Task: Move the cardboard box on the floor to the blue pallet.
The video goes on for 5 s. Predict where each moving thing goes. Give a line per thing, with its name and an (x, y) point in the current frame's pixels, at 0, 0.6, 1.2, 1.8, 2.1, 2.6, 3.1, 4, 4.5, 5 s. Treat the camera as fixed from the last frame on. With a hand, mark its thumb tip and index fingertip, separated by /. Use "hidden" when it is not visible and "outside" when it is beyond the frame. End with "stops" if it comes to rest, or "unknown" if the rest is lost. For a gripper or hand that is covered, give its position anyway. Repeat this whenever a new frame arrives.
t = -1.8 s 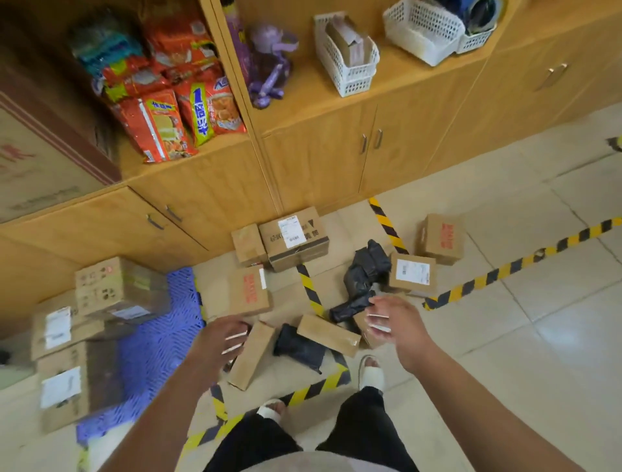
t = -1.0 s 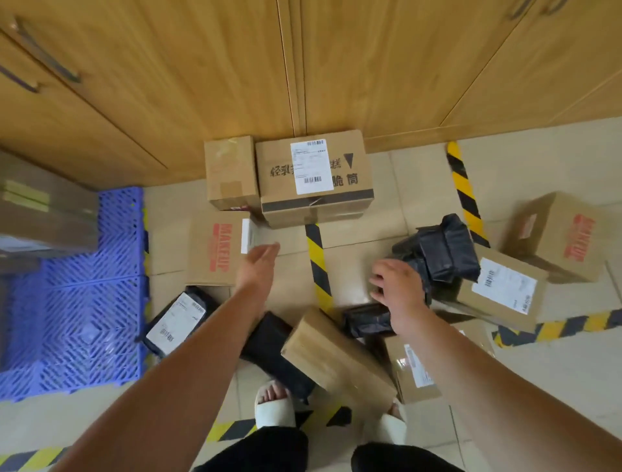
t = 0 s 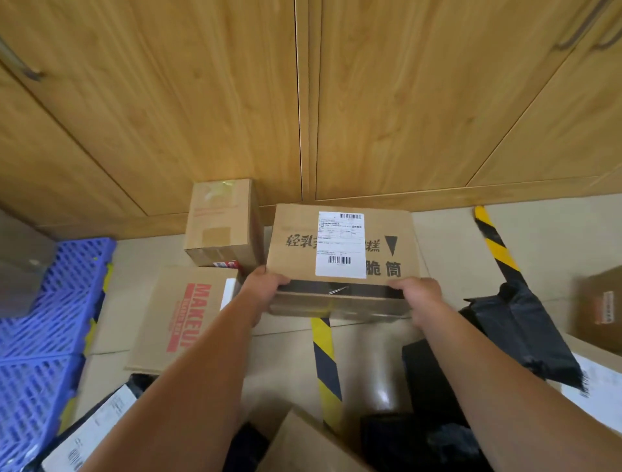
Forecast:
printed cardboard box with black stripe: (342, 259) hidden hidden hidden hidden hidden hidden outside outside outside
left hand: (286, 280)/(279, 272) (71, 241)/(81, 232) unknown
right hand: (389, 283)/(401, 281) outside unknown

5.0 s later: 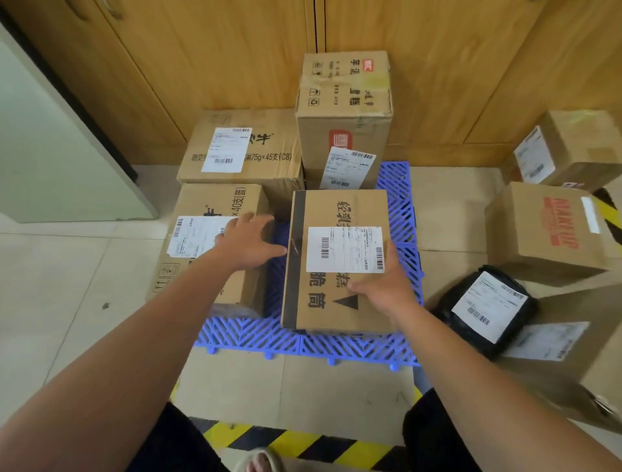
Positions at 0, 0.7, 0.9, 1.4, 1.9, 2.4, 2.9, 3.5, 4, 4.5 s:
printed cardboard box with black stripe: (340, 260) (298, 250) (311, 241) stops
plain flat cardboard box with white label: (564, 355) (564, 355) (564, 355) (564, 355) (564, 355) (564, 355) (564, 355) (564, 355) (579, 340) outside
left hand: (284, 246)/(271, 213) (236, 249)/(223, 237) (249, 249)/(255, 237) unknown
right hand: (346, 289)/(373, 244) (315, 274)/(359, 243) (349, 293)/(357, 274) unknown

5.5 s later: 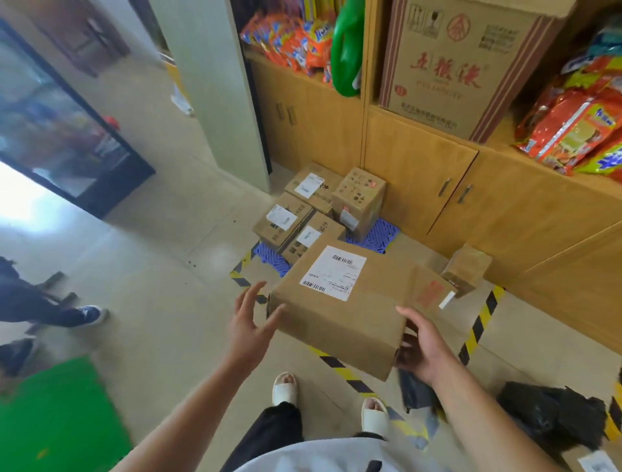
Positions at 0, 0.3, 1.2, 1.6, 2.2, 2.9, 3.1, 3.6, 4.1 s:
plain flat cardboard box with white label: (345, 302) (291, 268) (190, 175) (213, 138) (255, 145) (316, 165) stops
left hand: (285, 305)/(271, 284) (219, 275)/(220, 278) (140, 171)/(149, 180) (167, 127)/(181, 136) (226, 129)/(230, 132) (291, 167)/(295, 166) (299, 167)/(301, 168) (277, 160)/(280, 162) (264, 129)/(270, 133)
right hand: (392, 308)/(387, 320) (321, 278)/(322, 285) (215, 180)/(216, 187) (234, 140)/(238, 149) (270, 160)/(277, 168) (314, 179)/(324, 189) (314, 178)/(316, 179) (306, 177)/(306, 180) (262, 156)/(266, 160)

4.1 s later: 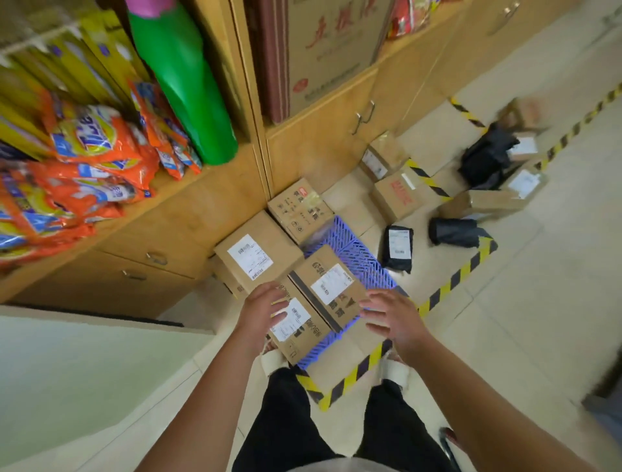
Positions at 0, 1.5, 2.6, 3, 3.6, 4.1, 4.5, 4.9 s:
flat cardboard box with red sticker: (478, 204) (478, 204) (478, 204) (478, 204) (472, 207) (533, 180) (588, 130) outside
left hand: (280, 291)/(283, 284) outside (615, 180)/(611, 184) (539, 179)/(528, 197) (517, 188)/(507, 203) (616, 166)/(584, 166) outside outside
right hand: (371, 299)/(365, 297) outside outside (615, 145)/(613, 143) (577, 143)/(573, 145) outside outside outside

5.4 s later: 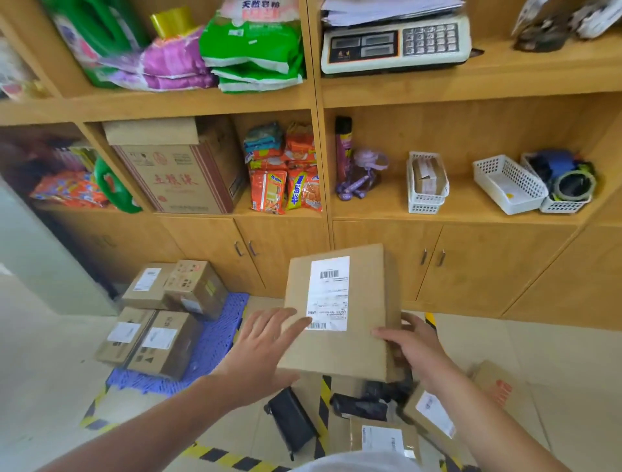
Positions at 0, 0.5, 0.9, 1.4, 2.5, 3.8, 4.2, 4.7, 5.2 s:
flat cardboard box with red sticker: (342, 311) (339, 363) (332, 348) (269, 370) (48, 413) (8, 286) (45, 288) (127, 268) (146, 274)
left hand: (295, 377)/(305, 322) (324, 395)/(322, 321) (327, 395)/(278, 341) (244, 462)/(233, 427) outside outside (14, 282)/(20, 288) (97, 274)/(102, 271) (134, 259)/(139, 268)
right hand: (371, 331)/(385, 320) (369, 373)/(335, 318) (393, 348)/(364, 309) (370, 382)/(358, 355) (95, 391)/(103, 389) (9, 290)/(17, 295) (51, 291)/(56, 298) (131, 277)/(140, 277) (144, 285)/(147, 289)

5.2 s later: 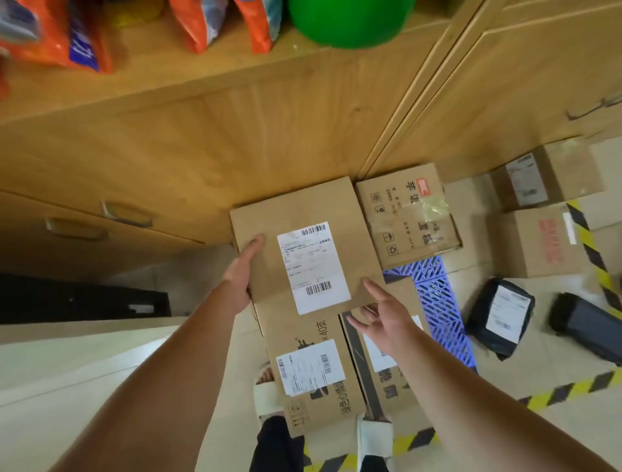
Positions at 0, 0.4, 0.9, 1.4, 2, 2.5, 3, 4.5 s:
left hand: (269, 234)/(273, 246) (270, 229)/(271, 242) (225, 316)/(227, 306) outside unknown
right hand: (357, 286)/(359, 288) (359, 280)/(374, 287) (405, 326)/(397, 330) outside unknown

